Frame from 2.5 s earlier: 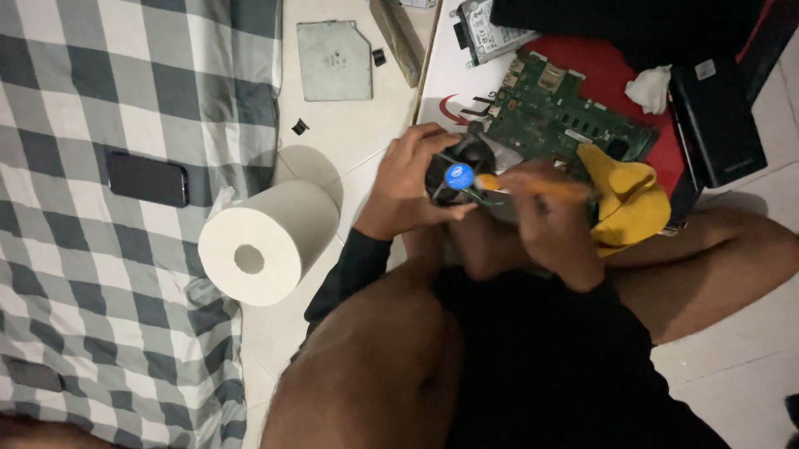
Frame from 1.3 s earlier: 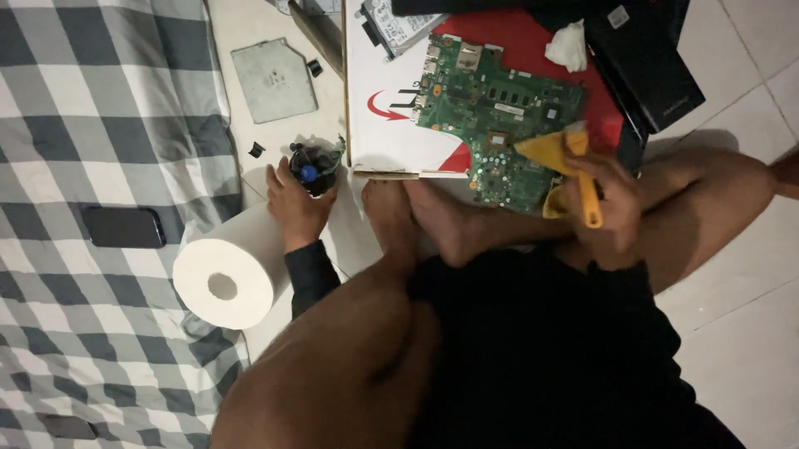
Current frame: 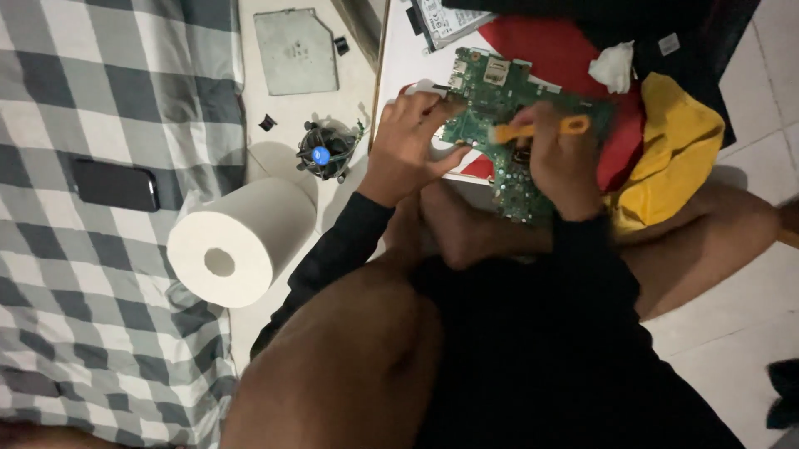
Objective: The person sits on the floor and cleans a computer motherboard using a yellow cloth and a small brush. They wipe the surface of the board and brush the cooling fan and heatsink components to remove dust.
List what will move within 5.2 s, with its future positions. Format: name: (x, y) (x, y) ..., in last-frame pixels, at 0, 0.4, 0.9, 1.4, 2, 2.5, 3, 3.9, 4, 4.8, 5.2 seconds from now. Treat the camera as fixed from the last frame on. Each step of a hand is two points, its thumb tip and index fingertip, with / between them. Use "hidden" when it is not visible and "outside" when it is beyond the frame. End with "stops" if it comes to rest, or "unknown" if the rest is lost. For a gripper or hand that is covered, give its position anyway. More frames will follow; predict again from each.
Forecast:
small orange-handled brush: (537, 128) (508, 134) (512, 124) (553, 137) (617, 187) (618, 176) (614, 178) (614, 172) (603, 180) (582, 181) (582, 178)
green motherboard: (522, 125) (529, 124) (522, 128) (521, 134) (529, 141) (516, 136) stops
left hand: (475, 145)/(459, 111) (471, 149)/(454, 125) (474, 154)/(455, 120) (478, 166)/(453, 110) (489, 174)/(481, 81) (473, 167)/(496, 107) (499, 206)/(501, 107) (496, 212)/(500, 110) (495, 215)/(500, 111) (501, 208)/(514, 180) (502, 214)/(498, 196)
right hand: (539, 111)/(513, 133) (519, 110)/(496, 131) (506, 108)/(490, 126) (545, 129)/(530, 135) (605, 182)/(605, 159) (617, 169)/(596, 177) (618, 159)/(590, 185) (612, 158)/(585, 185) (606, 160)/(578, 187) (589, 162)/(566, 191) (581, 166)/(560, 191)

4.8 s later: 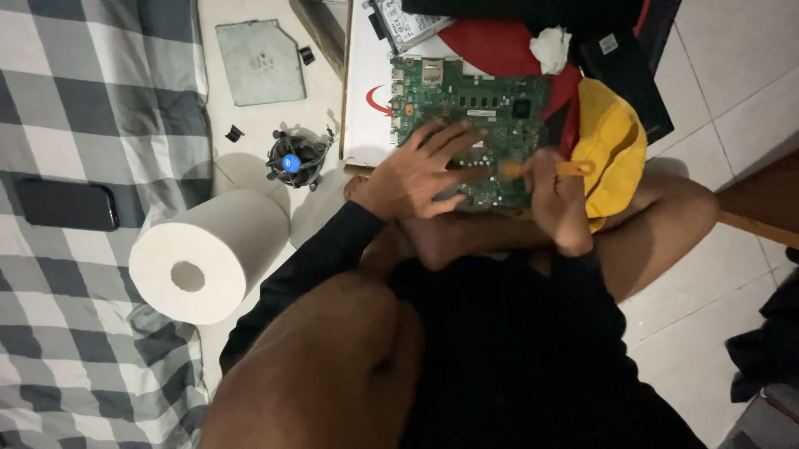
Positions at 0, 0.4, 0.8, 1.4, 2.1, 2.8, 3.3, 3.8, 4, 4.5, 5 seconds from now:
small orange-handled brush: (543, 168) (543, 165) (549, 181) (528, 199) (546, 194) (570, 199) (569, 167) (556, 157) (552, 168) (505, 167) (505, 167)
yellow cloth: (612, 141) (612, 141) (612, 141) (612, 141) (612, 141) (612, 141) (612, 141) (612, 141) (612, 141) (612, 141) (616, 182)
left hand: (470, 198)/(481, 170) (471, 203)/(466, 187) (467, 209)/(465, 189) (475, 209)/(472, 186) (487, 220)/(479, 182) (484, 209)/(481, 187) (485, 213)/(479, 189) (483, 212)/(478, 188) (485, 211)/(477, 188) (485, 211)/(476, 191) (483, 210)/(499, 185)
right hand: (547, 149)/(529, 179) (540, 154)/(523, 180) (535, 177)/(533, 190) (519, 185)/(512, 205) (553, 185)/(536, 200) (551, 206)/(546, 190) (568, 165)/(544, 183) (563, 138)/(537, 165) (565, 150)/(539, 170) (552, 148)/(545, 125) (539, 106)/(540, 91)

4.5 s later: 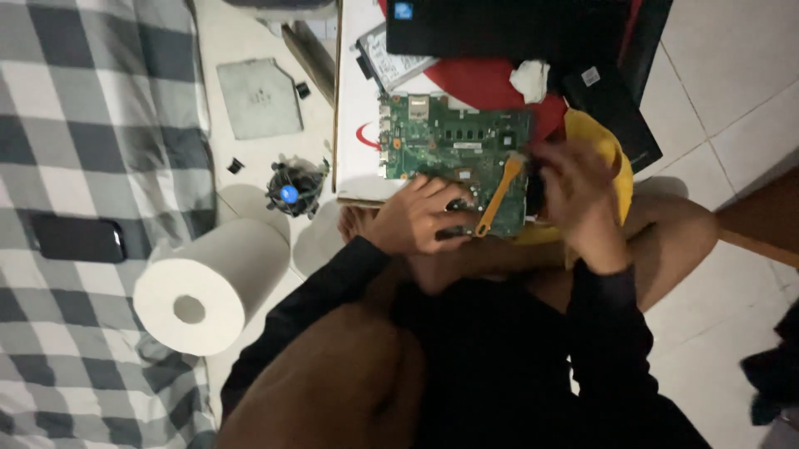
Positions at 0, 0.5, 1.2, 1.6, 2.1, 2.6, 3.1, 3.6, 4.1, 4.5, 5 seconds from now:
yellow cloth: (599, 147) (608, 211) (604, 212) (608, 211) (548, 175) (685, 239) (545, 167) (528, 166) (526, 167) (564, 170) (533, 143)
left hand: (475, 241)/(466, 222) (474, 240)/(489, 216) (473, 239)/(493, 216) (473, 239)/(490, 216) stops
right hand: (541, 177)/(532, 155) (525, 137)/(526, 123) (514, 139)/(514, 139) (511, 140)/(508, 139) (541, 172)/(561, 134) (719, 189)/(711, 209) (538, 155)/(532, 155) (498, 169)/(522, 125) (498, 167)/(521, 131) (596, 128)/(591, 137) (490, 174)/(521, 140)

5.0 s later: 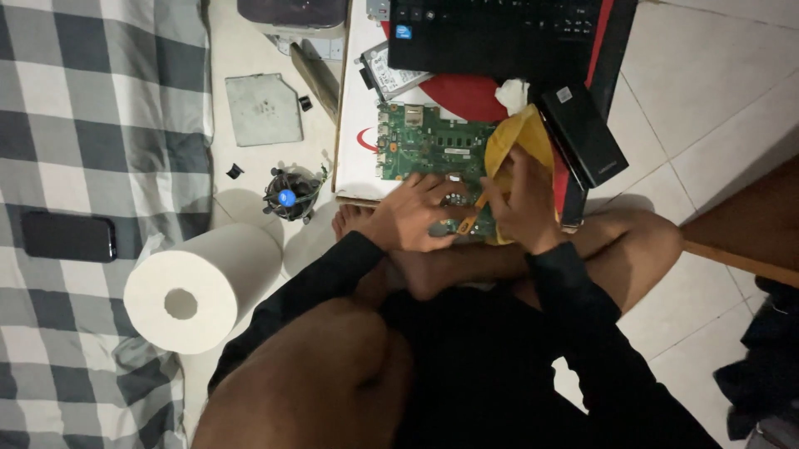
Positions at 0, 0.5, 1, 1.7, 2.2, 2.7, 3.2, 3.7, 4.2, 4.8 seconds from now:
small orange-handled brush: (478, 207) (478, 207) (478, 207) (478, 207) (478, 207) (478, 207) (486, 197) (490, 195) (494, 109) (478, 117)
yellow cloth: (519, 150) (522, 142) (520, 143) (525, 140) (520, 141) (524, 152) (554, 159) stops
left hand: (463, 236)/(476, 215) (463, 238)/(463, 217) (459, 238)/(456, 218) (461, 237)/(457, 217) (460, 238)/(455, 218) (467, 237)/(466, 217) (463, 235)/(477, 213) (464, 240)/(473, 200) (471, 214)/(465, 163) (468, 205)/(466, 165)
right hand: (481, 180)/(508, 150) (465, 197)/(511, 145) (456, 198)/(498, 145) (457, 192)/(494, 143) (457, 188)/(495, 142) (516, 182)/(517, 156) (489, 191)/(500, 174) (503, 179)/(508, 172) (471, 123)/(473, 115) (468, 129)/(470, 142)

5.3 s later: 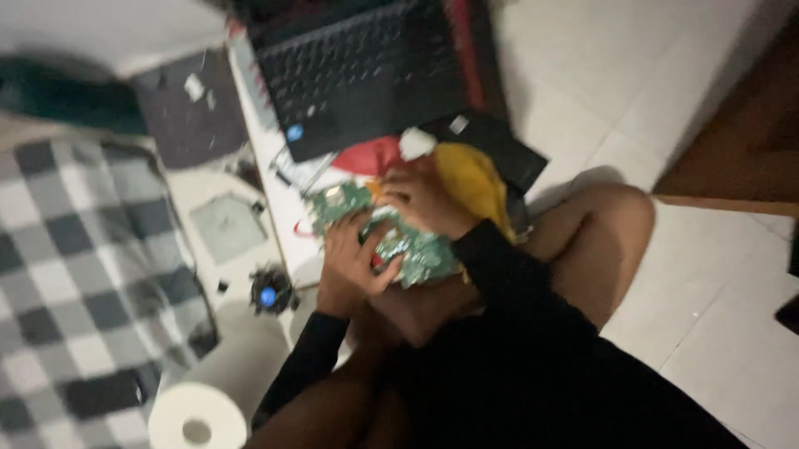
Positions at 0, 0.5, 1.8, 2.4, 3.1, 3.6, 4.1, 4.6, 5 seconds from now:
small orange-handled brush: (375, 190) (381, 192) (380, 199) (377, 208) (393, 191) (377, 193) (382, 188) (385, 188) (390, 189)
left hand: (406, 255)/(392, 224) (405, 255)/(392, 224) (404, 249)/(382, 223) (404, 249)/(383, 221) (403, 249)/(379, 226) stops
right hand: (382, 191)/(385, 193) (375, 194)/(390, 202) (371, 201)/(395, 212) (366, 207)/(391, 214) (382, 196)/(377, 200) (371, 187)/(371, 200) (373, 184)/(377, 200) stops

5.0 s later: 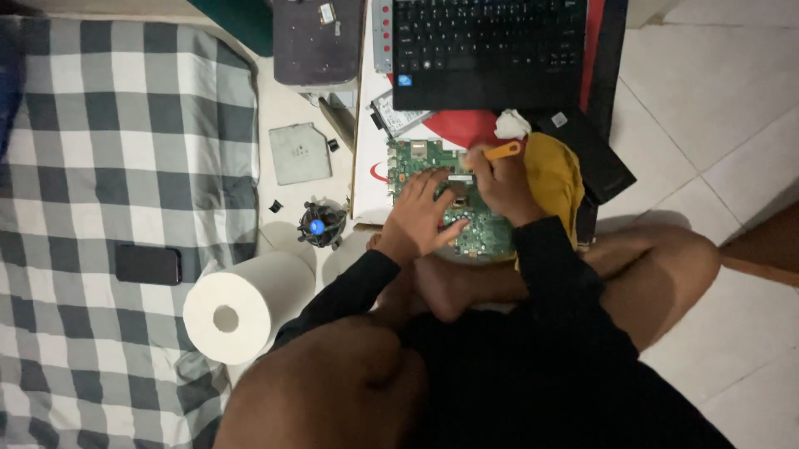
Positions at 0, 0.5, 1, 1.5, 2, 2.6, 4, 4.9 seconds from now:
small orange-handled brush: (492, 153) (496, 153) (494, 150) (491, 158) (493, 154) (487, 158) (497, 155) (513, 226)
left hand: (469, 220)/(452, 194) (470, 219)/(457, 189) (469, 221)/(459, 177) (468, 220)/(460, 175) (468, 220)/(450, 180) (466, 220)/(445, 171) (461, 215)/(441, 166) (394, 179)/(385, 187)
right hand: (468, 154)/(467, 169) (475, 152)/(478, 172) (476, 156)/(476, 175) (475, 158)/(476, 176) (473, 148)/(471, 158) (470, 148)/(474, 168) (469, 154)/(473, 171) (507, 233)/(508, 204)

